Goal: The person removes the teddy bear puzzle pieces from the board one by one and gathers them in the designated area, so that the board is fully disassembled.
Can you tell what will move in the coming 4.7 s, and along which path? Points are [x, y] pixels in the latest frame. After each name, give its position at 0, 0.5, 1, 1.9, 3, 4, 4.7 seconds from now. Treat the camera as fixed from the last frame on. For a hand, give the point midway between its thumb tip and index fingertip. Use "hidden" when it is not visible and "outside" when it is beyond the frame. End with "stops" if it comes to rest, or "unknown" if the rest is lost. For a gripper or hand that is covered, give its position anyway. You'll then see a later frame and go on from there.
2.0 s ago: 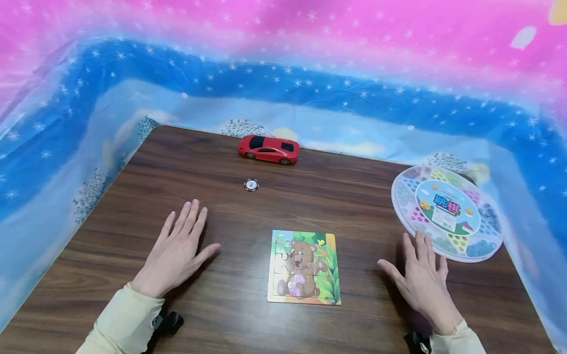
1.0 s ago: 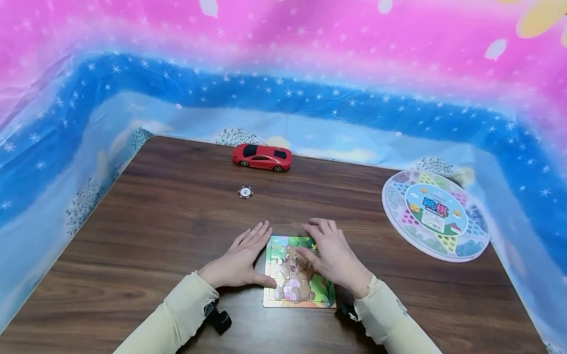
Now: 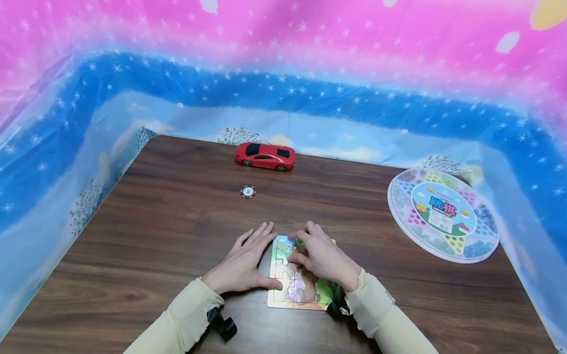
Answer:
blue and green corner puzzle piece: [284, 247] [284, 247] [284, 247] [284, 248] [285, 244] [286, 243] [306, 239]
right hand: [283, 244] [284, 247] [283, 250] [282, 249] [284, 243] [282, 242] [302, 234]

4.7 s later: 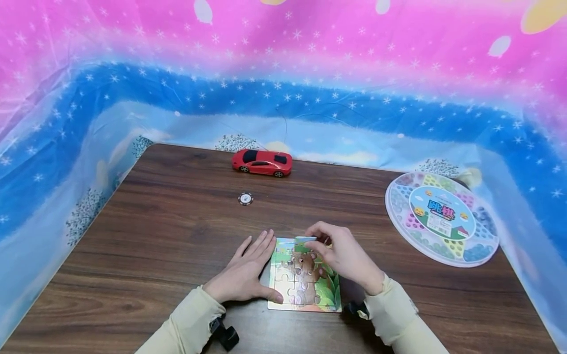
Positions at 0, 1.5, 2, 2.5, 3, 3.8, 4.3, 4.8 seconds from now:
blue and green corner puzzle piece: [304, 245] [358, 255] stops
right hand: [299, 240] [352, 245] [351, 246] [351, 247] [351, 246] [350, 246] [336, 243] [323, 248]

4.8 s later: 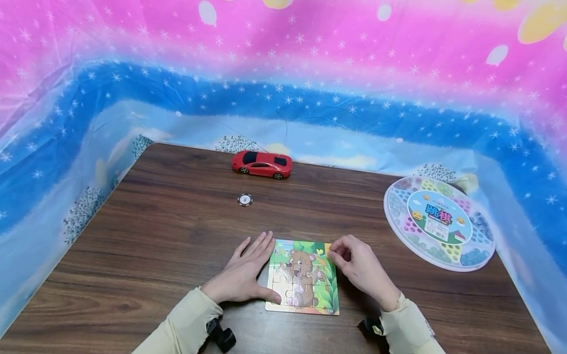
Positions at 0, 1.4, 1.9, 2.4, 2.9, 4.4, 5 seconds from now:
right hand: [322, 250] [303, 252] stops

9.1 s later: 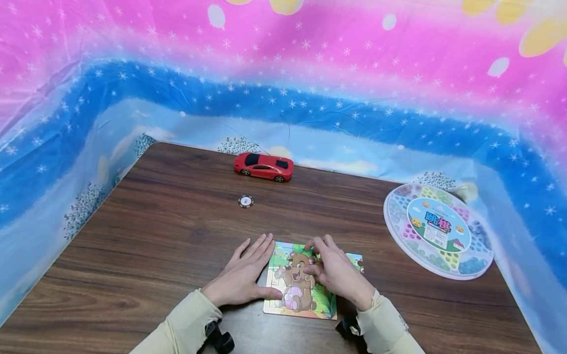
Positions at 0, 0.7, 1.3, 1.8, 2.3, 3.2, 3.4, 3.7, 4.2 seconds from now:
green and brown bear-head puzzle piece: [302, 253] [303, 253] [316, 245] [366, 249] [379, 263] stops
right hand: [298, 254] [298, 259] [311, 244] [357, 244] [371, 258] [372, 258] [371, 258] [372, 258] [362, 246]

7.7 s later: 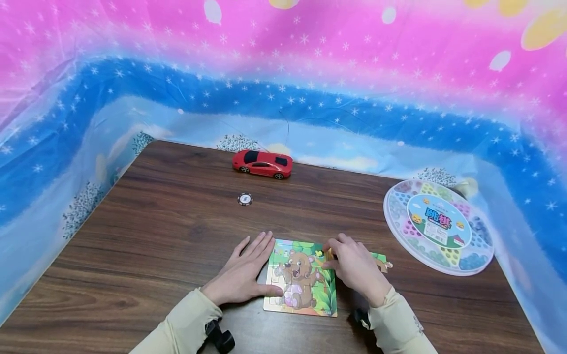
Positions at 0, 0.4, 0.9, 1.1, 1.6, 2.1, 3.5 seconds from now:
green and orange butterfly corner puzzle piece: [322, 254] [322, 253] [322, 253] [323, 253] [326, 252] [393, 244] [402, 264]
right hand: [315, 254] [316, 253] [316, 254] [314, 251] [323, 244] [384, 237] [395, 256]

